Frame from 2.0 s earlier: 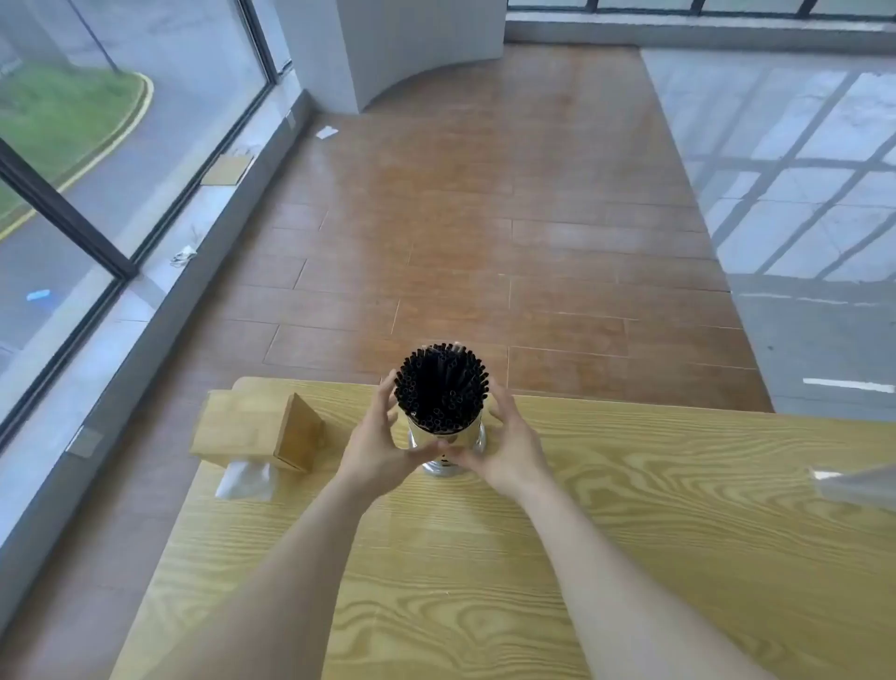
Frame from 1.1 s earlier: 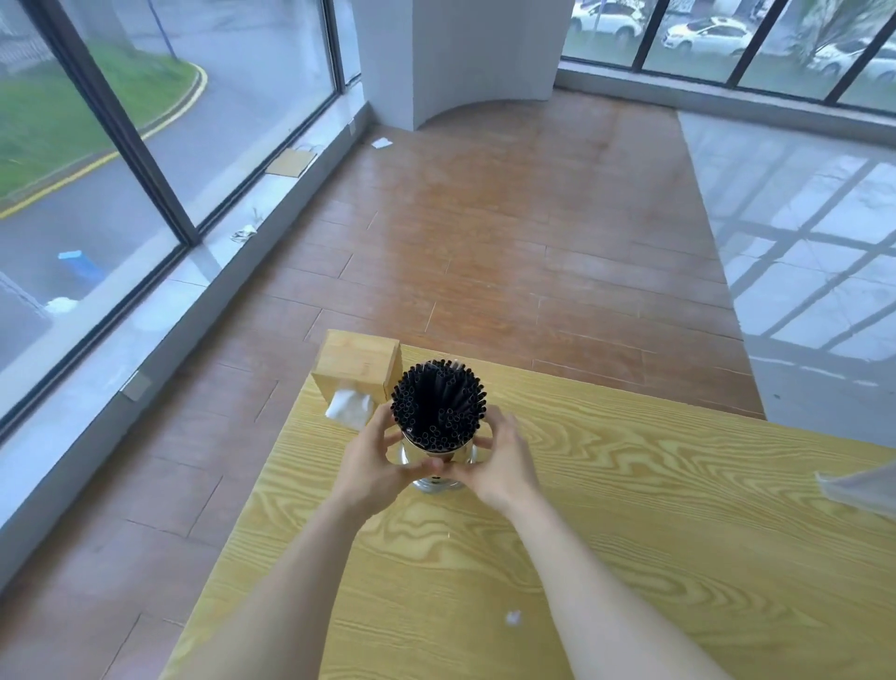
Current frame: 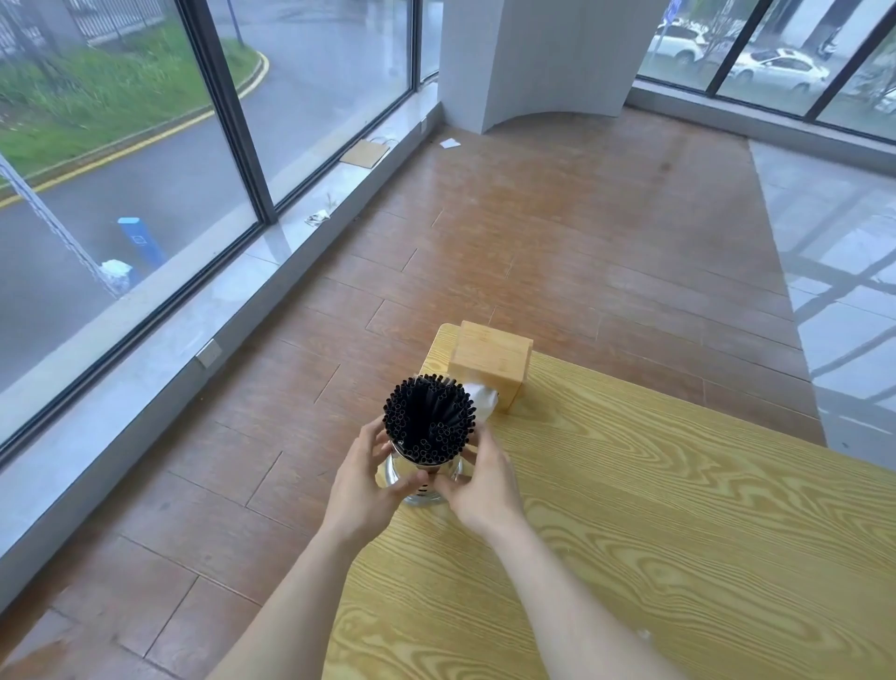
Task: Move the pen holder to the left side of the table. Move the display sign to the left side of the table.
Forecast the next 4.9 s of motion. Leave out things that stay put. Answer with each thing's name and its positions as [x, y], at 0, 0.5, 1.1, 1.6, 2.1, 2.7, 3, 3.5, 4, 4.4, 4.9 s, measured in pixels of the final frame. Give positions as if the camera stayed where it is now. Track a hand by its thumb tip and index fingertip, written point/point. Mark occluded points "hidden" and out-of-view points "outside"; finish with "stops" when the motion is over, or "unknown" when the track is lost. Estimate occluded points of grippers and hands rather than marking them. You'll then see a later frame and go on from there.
white acrylic display sign: outside outside outside outside outside outside outside [821, 471] [506, 524] [380, 566] [360, 572]
left hand: [431, 477]/[395, 418] [453, 523]/[415, 477] [870, 638]/[783, 492] outside outside outside outside outside outside/[475, 642] outside outside
right hand: [422, 476]/[455, 425] [484, 499]/[530, 443] [842, 617]/[882, 553] outside outside outside outside outside [639, 602]/[642, 516] [475, 617]/[476, 553] [449, 621]/[458, 539]

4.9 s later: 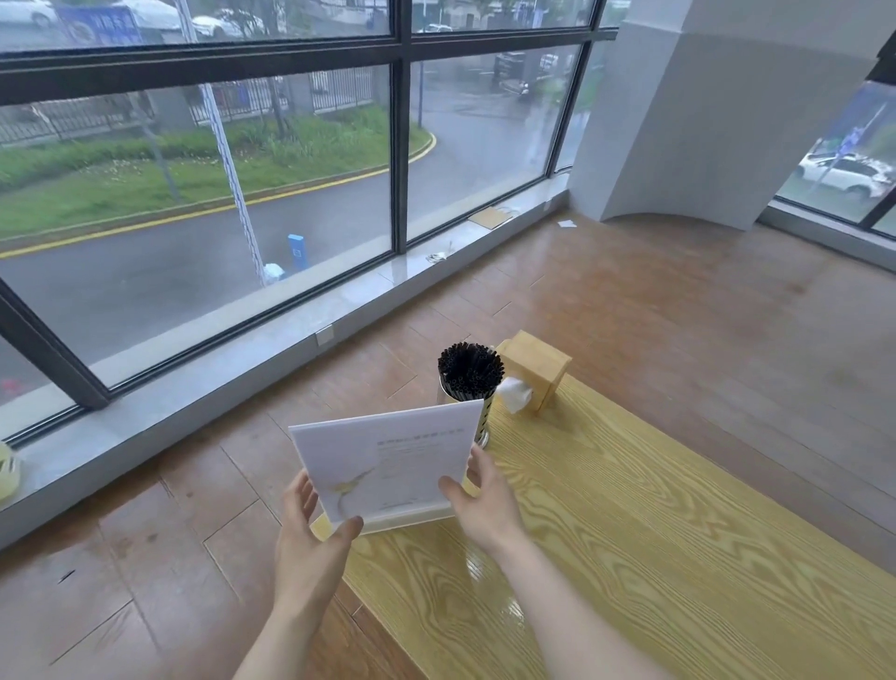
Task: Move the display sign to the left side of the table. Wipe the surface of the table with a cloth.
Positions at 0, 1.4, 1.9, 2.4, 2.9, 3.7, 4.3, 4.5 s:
white acrylic display sign: [391, 465] [446, 472] stops
black cloth: outside outside outside outside outside [630, 653] [652, 676] [648, 651]
left hand: [357, 525]/[312, 466] outside/[701, 661] outside outside/[639, 670] [573, 627]/[519, 564] [559, 612]/[515, 562] stops
right hand: [441, 480]/[464, 445] outside outside outside outside/[679, 667] [575, 659]/[583, 604] outside/[611, 629] [591, 653]/[612, 601]

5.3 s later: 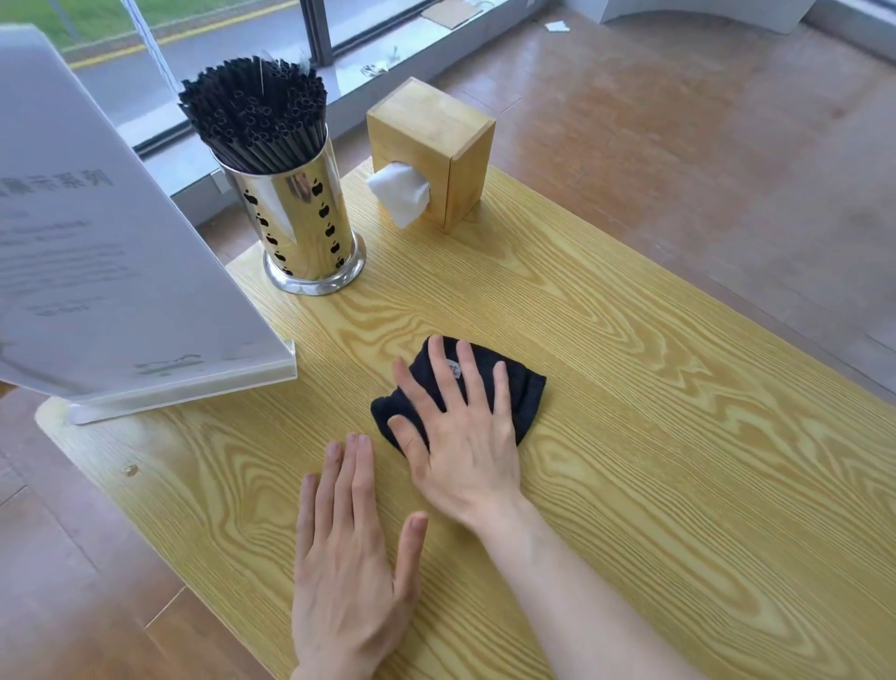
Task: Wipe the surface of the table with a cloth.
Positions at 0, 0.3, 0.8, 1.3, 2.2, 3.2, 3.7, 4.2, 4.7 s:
black cloth: [462, 397] [481, 482] [555, 435] [458, 451] [504, 456] outside outside outside hidden
left hand: [417, 509]/[367, 440] [407, 507]/[368, 443] [418, 508]/[364, 442] [408, 510]/[358, 440] [410, 507]/[363, 440] outside/[544, 558] outside outside outside/[392, 503]
right hand: [400, 414]/[406, 360] [409, 502]/[415, 437] [482, 423]/[516, 371] [370, 476]/[386, 404] [417, 442]/[456, 382] [560, 665]/[608, 590] outside outside outside/[581, 522]

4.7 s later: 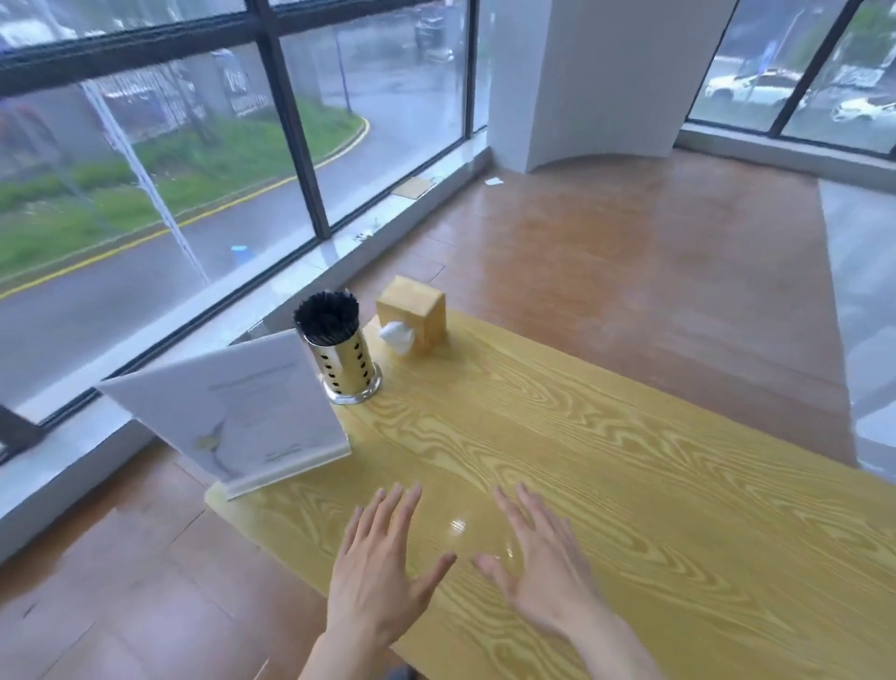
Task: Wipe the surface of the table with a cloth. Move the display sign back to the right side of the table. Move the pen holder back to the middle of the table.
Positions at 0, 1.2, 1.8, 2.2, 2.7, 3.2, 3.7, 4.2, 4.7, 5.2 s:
metal pen holder filled with black straws: [339, 348] [339, 348] [339, 348] [339, 348] [339, 348] [339, 348] [339, 348] [339, 348] [343, 348] [436, 357]
white acrylic display sign: [241, 414] [362, 414] [687, 412] [872, 467] outside outside stops
left hand: [454, 551]/[418, 478] [256, 384]/[247, 399] [648, 383]/[638, 371] [877, 449]/[862, 421] outside outside [669, 413]/[655, 387] [357, 390]/[353, 393] [340, 360]/[318, 324] [435, 371]/[420, 329]
right hand: [475, 550]/[500, 478] [369, 399]/[389, 390] [782, 426]/[804, 428] outside outside outside [736, 457]/[751, 450] [403, 383]/[420, 367] [336, 357]/[363, 324] [427, 360]/[460, 333]

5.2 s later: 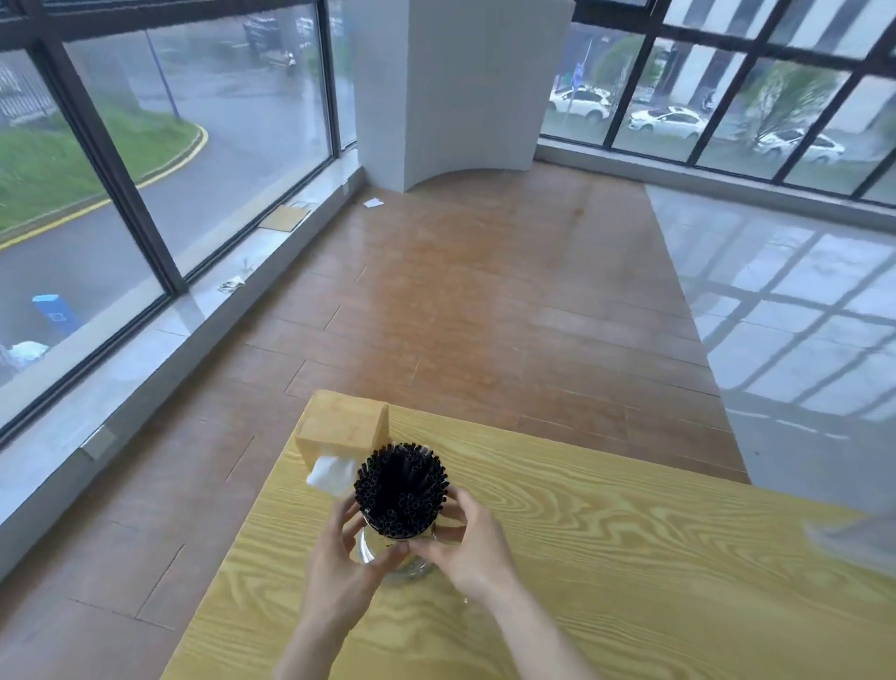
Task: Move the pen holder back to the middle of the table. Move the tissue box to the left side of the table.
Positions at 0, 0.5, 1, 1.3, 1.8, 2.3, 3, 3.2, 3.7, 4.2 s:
metal pen holder filled with black straws: [400, 515] [535, 459] [533, 444] stops
wooden tissue box: [344, 437] [344, 437] [344, 437] [344, 437] [344, 437] [344, 437] [350, 419] stops
left hand: [414, 553]/[377, 494] [560, 479]/[523, 426] [548, 461]/[518, 419] [529, 470]/[488, 421] [361, 493]/[362, 486] [301, 461]/[298, 412] [319, 417]/[315, 394] [321, 402]/[320, 394] [318, 418]/[325, 398] [318, 415]/[324, 397]
right hand: [401, 545]/[432, 482] [554, 476]/[572, 437] [552, 457]/[568, 424] [554, 470]/[577, 443] [453, 512]/[463, 500] [360, 462]/[401, 423] [363, 427]/[391, 412] [372, 415]/[390, 411] [380, 435]/[392, 419] [377, 433]/[387, 415]

